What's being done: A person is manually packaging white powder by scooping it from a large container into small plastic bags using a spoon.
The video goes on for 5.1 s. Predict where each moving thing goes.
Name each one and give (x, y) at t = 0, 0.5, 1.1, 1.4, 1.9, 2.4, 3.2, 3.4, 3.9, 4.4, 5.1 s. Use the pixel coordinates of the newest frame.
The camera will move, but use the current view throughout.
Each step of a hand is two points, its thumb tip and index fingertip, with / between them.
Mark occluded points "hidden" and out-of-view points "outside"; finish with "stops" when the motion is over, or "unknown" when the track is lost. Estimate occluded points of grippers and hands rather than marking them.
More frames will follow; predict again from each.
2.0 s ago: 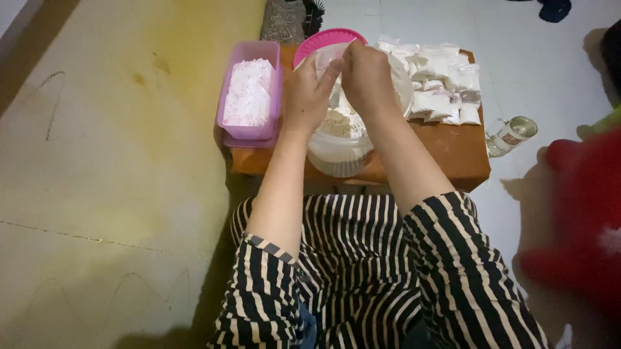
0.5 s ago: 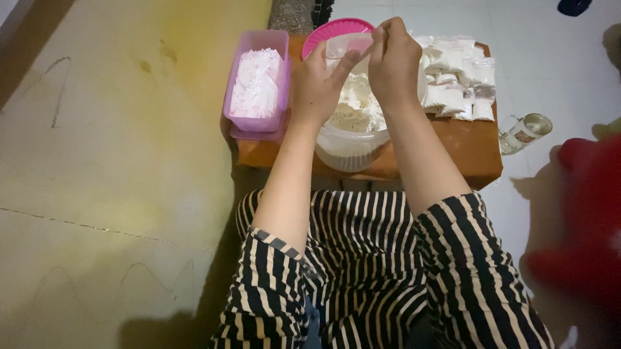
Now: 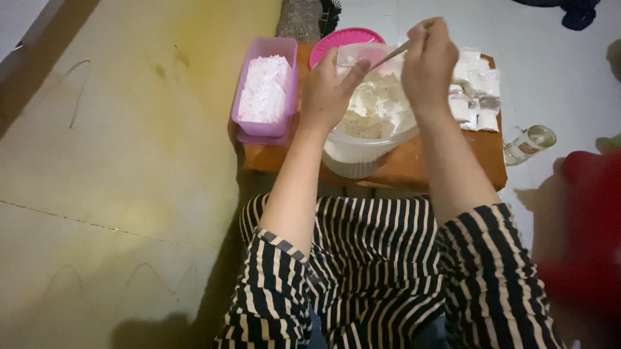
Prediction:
metal spoon: (390, 56) (437, 35) (402, 50) (398, 47) (421, 27) (373, 69) (362, 84) hidden hidden hidden hidden
small clear plastic bag: (346, 61) (362, 79) (357, 78) (355, 76) (359, 62) (352, 65) (353, 66) (351, 65) (352, 64) (357, 67) (343, 59)
left hand: (367, 63)/(347, 69) (382, 90)/(356, 76) (383, 88)/(358, 81) (381, 80)/(365, 73) (368, 66)/(354, 77) (373, 66)/(354, 67) (372, 66)/(348, 86) (372, 67)/(352, 68) (369, 70)/(349, 64) (373, 72)/(351, 65) (369, 61)/(341, 69)
right hand: (420, 30)/(413, 32) (491, 1)/(483, 1) (434, 18)/(429, 22) (423, 22)/(421, 25) (461, 1)/outside (383, 50)/(384, 53) (380, 51)/(379, 57) (379, 58)/(379, 57) (380, 53)/(378, 57) (382, 57)/(381, 61) (373, 46)/(374, 50)

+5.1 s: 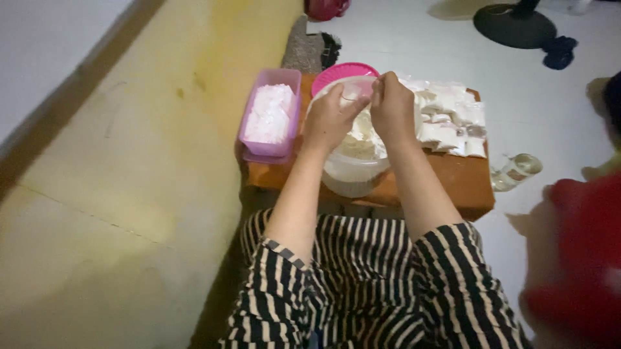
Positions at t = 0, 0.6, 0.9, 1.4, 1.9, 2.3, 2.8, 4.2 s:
metal spoon: hidden (368, 109) (363, 111) (364, 109) (367, 107) (372, 105) (373, 103) (405, 74)
small clear plastic bag: (350, 94) (348, 97) (346, 99) (349, 97) (349, 97) (349, 96) (349, 96) (355, 106)
left hand: (373, 97)/(348, 102) (363, 93)/(352, 98) (362, 99)/(347, 90) (366, 98)/(354, 103) (366, 101)/(352, 98) (365, 102)/(351, 96) (365, 100)/(344, 89) (378, 114)/(355, 109)
right hand: (377, 84)/(377, 87) (380, 88)/(381, 91) (377, 92)/(376, 98) (374, 100)/(374, 102) (378, 96)/(377, 100) (387, 92)/(383, 95) (390, 89)/(384, 92) (439, 40)/(434, 42)

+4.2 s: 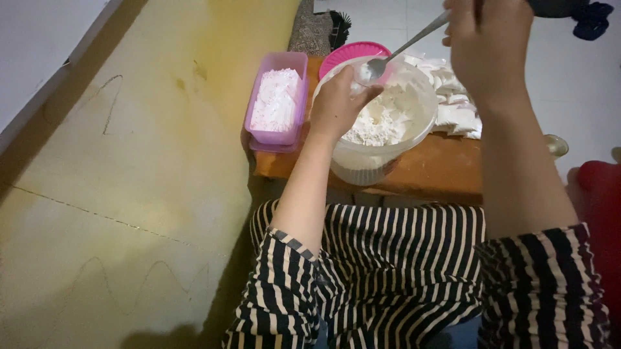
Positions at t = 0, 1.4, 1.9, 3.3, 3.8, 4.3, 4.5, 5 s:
metal spoon: (415, 39) (365, 90) (366, 86) (368, 84) (375, 79) (370, 81) (372, 80) (376, 77)
small clear plastic bag: (360, 80) (348, 73) stops
left hand: (386, 87)/(359, 84) (369, 74)/(344, 65) (368, 71)/(351, 70) (365, 69)/(363, 73) (371, 74)/(356, 74) (372, 74)/(358, 73) (371, 74)/(358, 78) (370, 75)/(357, 79)
right hand: outside (380, 64)/(380, 71) (382, 62)/(382, 68) (381, 63)/(381, 70) (389, 58)/(387, 62) (379, 65)/(377, 69) (382, 64)/(380, 67) (388, 58)/(387, 63)

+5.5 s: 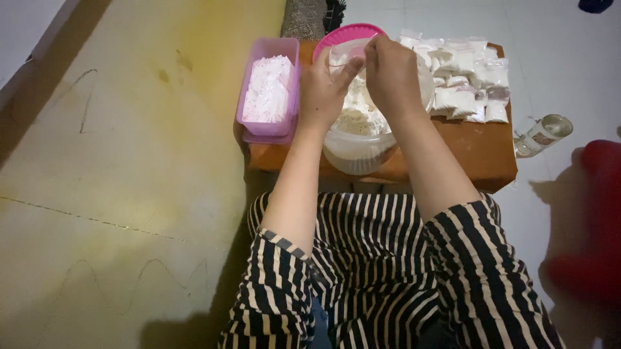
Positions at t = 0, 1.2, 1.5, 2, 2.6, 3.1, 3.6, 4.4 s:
metal spoon: (362, 66) (369, 65) (371, 62) (399, 52) (430, 40) (415, 48) (391, 50) (381, 60)
small clear plastic bag: (337, 60) (336, 59) (337, 61) (343, 64) (359, 81) (360, 80) (354, 74) (348, 65)
left hand: (362, 61)/(350, 67) (359, 61)/(347, 62) (358, 63)/(347, 67) (366, 65)/(342, 64) (374, 94)/(353, 67) (375, 94)/(354, 69) (379, 83)/(353, 77) (358, 64)/(351, 60)
right hand: (370, 50)/(371, 54) (388, 43)/(384, 49) (389, 42)/(383, 48) (433, 27)/(423, 30) (484, 8)/(469, 14) (459, 12)/(449, 20) (416, 21)/(413, 25) (400, 35)/(396, 41)

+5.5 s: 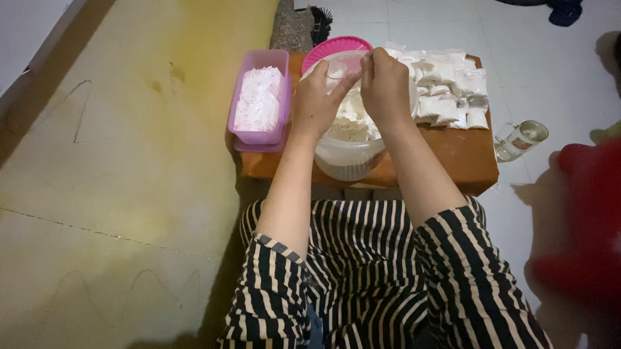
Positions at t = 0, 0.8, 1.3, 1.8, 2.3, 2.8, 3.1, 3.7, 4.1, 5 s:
left hand: (358, 74)/(338, 74) (355, 71)/(344, 75) (359, 73)/(341, 79) (341, 70)/(340, 64) (348, 70)/(344, 71) (360, 75)/(340, 72) (360, 75)/(337, 68) (350, 74)/(338, 75) stops
right hand: (366, 60)/(365, 67) (364, 61)/(364, 66) (365, 61)/(364, 66) (365, 61)/(364, 66) (364, 62)/(364, 68) (364, 62)/(363, 67) (360, 70)/(360, 71) (380, 51)/(374, 56) stops

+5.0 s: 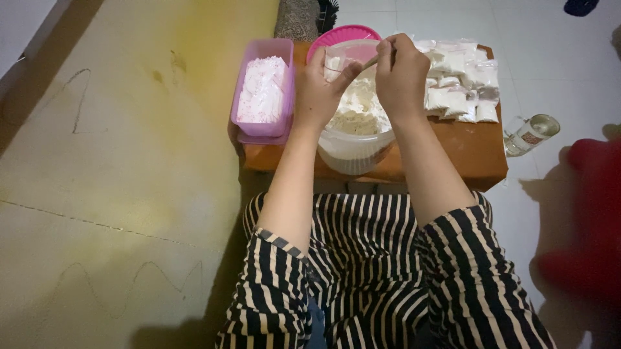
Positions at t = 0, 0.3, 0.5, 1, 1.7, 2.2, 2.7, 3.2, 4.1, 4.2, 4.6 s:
metal spoon: (370, 63) (369, 64) (368, 65) (375, 62) (422, 20) (386, 40) (397, 19) (352, 84) hidden hidden hidden
small clear plastic bag: (334, 66) (333, 66) (332, 65) (333, 65) (352, 71) (347, 73) (344, 65) (338, 63) (343, 72) (344, 69) (349, 70)
left hand: (360, 64)/(342, 69) (358, 67)/(338, 74) (354, 64)/(344, 66) (361, 66)/(336, 72) (374, 81)/(345, 67) (378, 83)/(347, 74) (365, 69)/(344, 62) (359, 61)/(342, 65) (348, 86)/(343, 71) (348, 88)/(344, 69) (357, 92)/(342, 78)
right hand: (386, 42)/(381, 48) (385, 45)/(379, 49) (385, 44)/(378, 50) (393, 43)/(387, 47) outside (415, 7)/(412, 8) outside (358, 65)/(357, 63) (350, 82)/(354, 83) (353, 80)/(356, 81) (358, 76)/(362, 76)

